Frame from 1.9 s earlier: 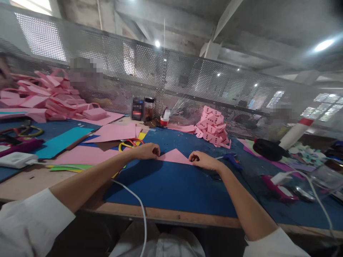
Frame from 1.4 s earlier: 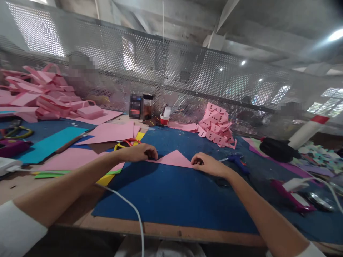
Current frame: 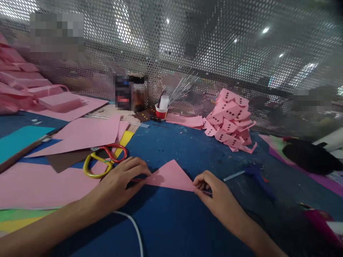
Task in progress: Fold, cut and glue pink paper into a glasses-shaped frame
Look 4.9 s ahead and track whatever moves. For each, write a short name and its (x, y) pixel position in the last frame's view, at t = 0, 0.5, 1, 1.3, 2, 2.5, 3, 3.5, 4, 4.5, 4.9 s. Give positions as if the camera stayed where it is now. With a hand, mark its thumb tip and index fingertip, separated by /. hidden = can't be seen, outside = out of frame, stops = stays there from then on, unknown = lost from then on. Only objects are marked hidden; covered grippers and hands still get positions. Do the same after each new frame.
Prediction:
pink paper triangle with rolled edge: (172, 178) (179, 162) (183, 160) (183, 161) (174, 176) (173, 180) (172, 181) (170, 178) (170, 180) stops
blue hot glue gun: (257, 177) (257, 177) (257, 177) (257, 177) (258, 174) (259, 172) (236, 156) (192, 164) (190, 168) (188, 169) (186, 168)
left hand: (147, 178)/(151, 176) (145, 172)/(147, 168) (172, 180)/(175, 176) (181, 180)/(177, 181) (170, 189)/(161, 183) (163, 187)/(163, 188) (162, 201)/(164, 205) (159, 201)/(166, 201) stops
right hand: (197, 188)/(195, 186) (196, 183)/(197, 171) (191, 187)/(191, 179) (187, 190)/(188, 182) (247, 169)/(249, 169) (263, 178)/(267, 173) (229, 167)/(221, 163) (186, 170)/(182, 173) (184, 177)/(182, 182) (183, 177)/(183, 182) (181, 177)/(181, 180)

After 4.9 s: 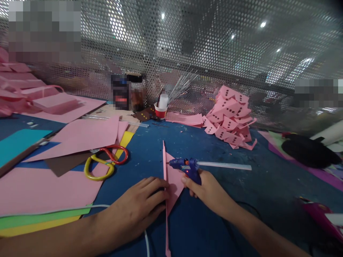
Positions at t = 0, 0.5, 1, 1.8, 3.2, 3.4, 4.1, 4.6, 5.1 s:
blue hot glue gun: (188, 168) (188, 169) (187, 170) (189, 175) (192, 186) (193, 188) (195, 196) (195, 198) (203, 182)
left hand: (163, 203)/(172, 201) (162, 203)/(169, 203) (162, 204)/(171, 202) (162, 203)/(170, 203) (162, 203)/(167, 203) (161, 202)/(165, 197) (159, 202)/(169, 189) stops
right hand: (184, 177)/(184, 179) (183, 178)/(183, 177) (183, 178)/(182, 177) (185, 183)/(181, 174) (188, 199)/(184, 191) (189, 200)/(186, 193) (192, 209)/(191, 205) (194, 213)/(195, 215) (204, 193)/(195, 200)

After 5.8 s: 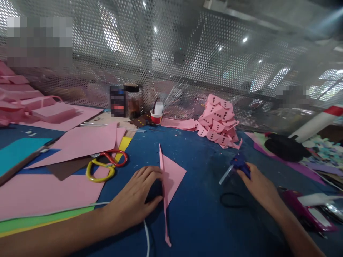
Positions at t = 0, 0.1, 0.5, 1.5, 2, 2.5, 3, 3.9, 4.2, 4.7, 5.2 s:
left hand: (157, 194)/(165, 182) (153, 184)/(165, 174) (151, 165)/(164, 158) (153, 170)/(155, 171) (154, 172)/(153, 174) (155, 172)/(151, 174) (152, 175)/(152, 176) (153, 189)/(165, 183) (152, 189)/(165, 184) (151, 187)/(164, 182) (147, 186)/(159, 184)
right hand: (240, 169)/(244, 164) (243, 172)/(246, 166) (175, 213)/(182, 205) (201, 185)/(200, 190) (194, 182)/(195, 186) (194, 180)/(196, 186) (194, 180)/(197, 184) (184, 188)/(170, 182) (186, 189)/(174, 183) (192, 189)/(184, 186) (196, 185)/(191, 187)

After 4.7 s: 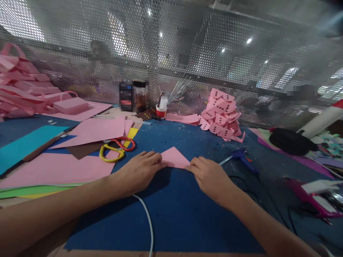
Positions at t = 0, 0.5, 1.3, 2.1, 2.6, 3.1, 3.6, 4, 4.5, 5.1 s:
left hand: (156, 168)/(169, 166) (153, 167)/(164, 167) (147, 167)/(153, 169) (146, 169)/(165, 166) (145, 166)/(160, 166) (143, 164)/(149, 168) (140, 160)/(145, 166) (144, 162)/(148, 165) (164, 178)/(171, 168) (164, 178)/(170, 167)
right hand: (195, 172)/(187, 170) (199, 169)/(194, 171) (200, 168)/(196, 171) (186, 172)/(172, 166) (194, 171)/(185, 169) (200, 169)/(194, 172) (202, 167)/(198, 171) (198, 168)/(191, 166) (190, 171)/(174, 165) (192, 174)/(180, 169)

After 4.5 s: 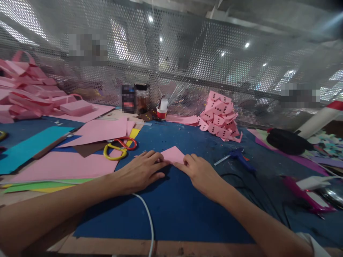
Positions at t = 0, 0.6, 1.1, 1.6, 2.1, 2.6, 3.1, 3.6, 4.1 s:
pink paper triangle with rolled edge: (173, 156) (174, 157) (174, 158) (174, 158) (174, 157) (176, 152) (172, 147) (172, 151) (179, 177)
left hand: (164, 175)/(170, 165) (164, 175)/(170, 165) (160, 167)/(158, 166) (157, 165)/(150, 167) (156, 161)/(151, 162) (159, 164)/(161, 165) (165, 161)/(168, 160) (169, 158)/(166, 163) (171, 169)/(170, 177)
right hand: (189, 169)/(174, 163) (191, 171)/(179, 166) (197, 167)/(194, 171) (200, 166)/(195, 169) (195, 166)/(195, 167) (195, 165)/(196, 166) (188, 163)/(191, 162) (194, 154)/(193, 156) (197, 161)/(183, 153)

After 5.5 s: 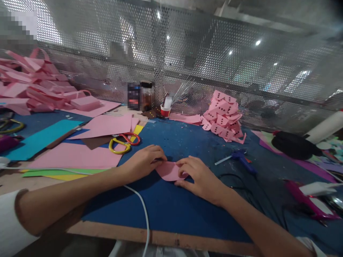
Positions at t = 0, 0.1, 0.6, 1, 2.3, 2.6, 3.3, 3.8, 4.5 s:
pink paper triangle with rolled edge: (170, 171) (169, 170) (172, 166) (170, 166) (168, 165) stops
left hand: (163, 160)/(167, 162) (164, 160)/(170, 162) (167, 184)/(180, 181) (168, 190)/(177, 179) (171, 197)/(177, 179) (171, 196)/(178, 179) (171, 196)/(177, 181) stops
right hand: (177, 184)/(180, 177) (177, 183)/(180, 178) (179, 177)/(180, 176) (180, 176)/(180, 173) (180, 175)/(176, 171) (180, 175)/(176, 171) (180, 175)/(176, 171) (180, 175)/(176, 170) (178, 178)/(176, 177)

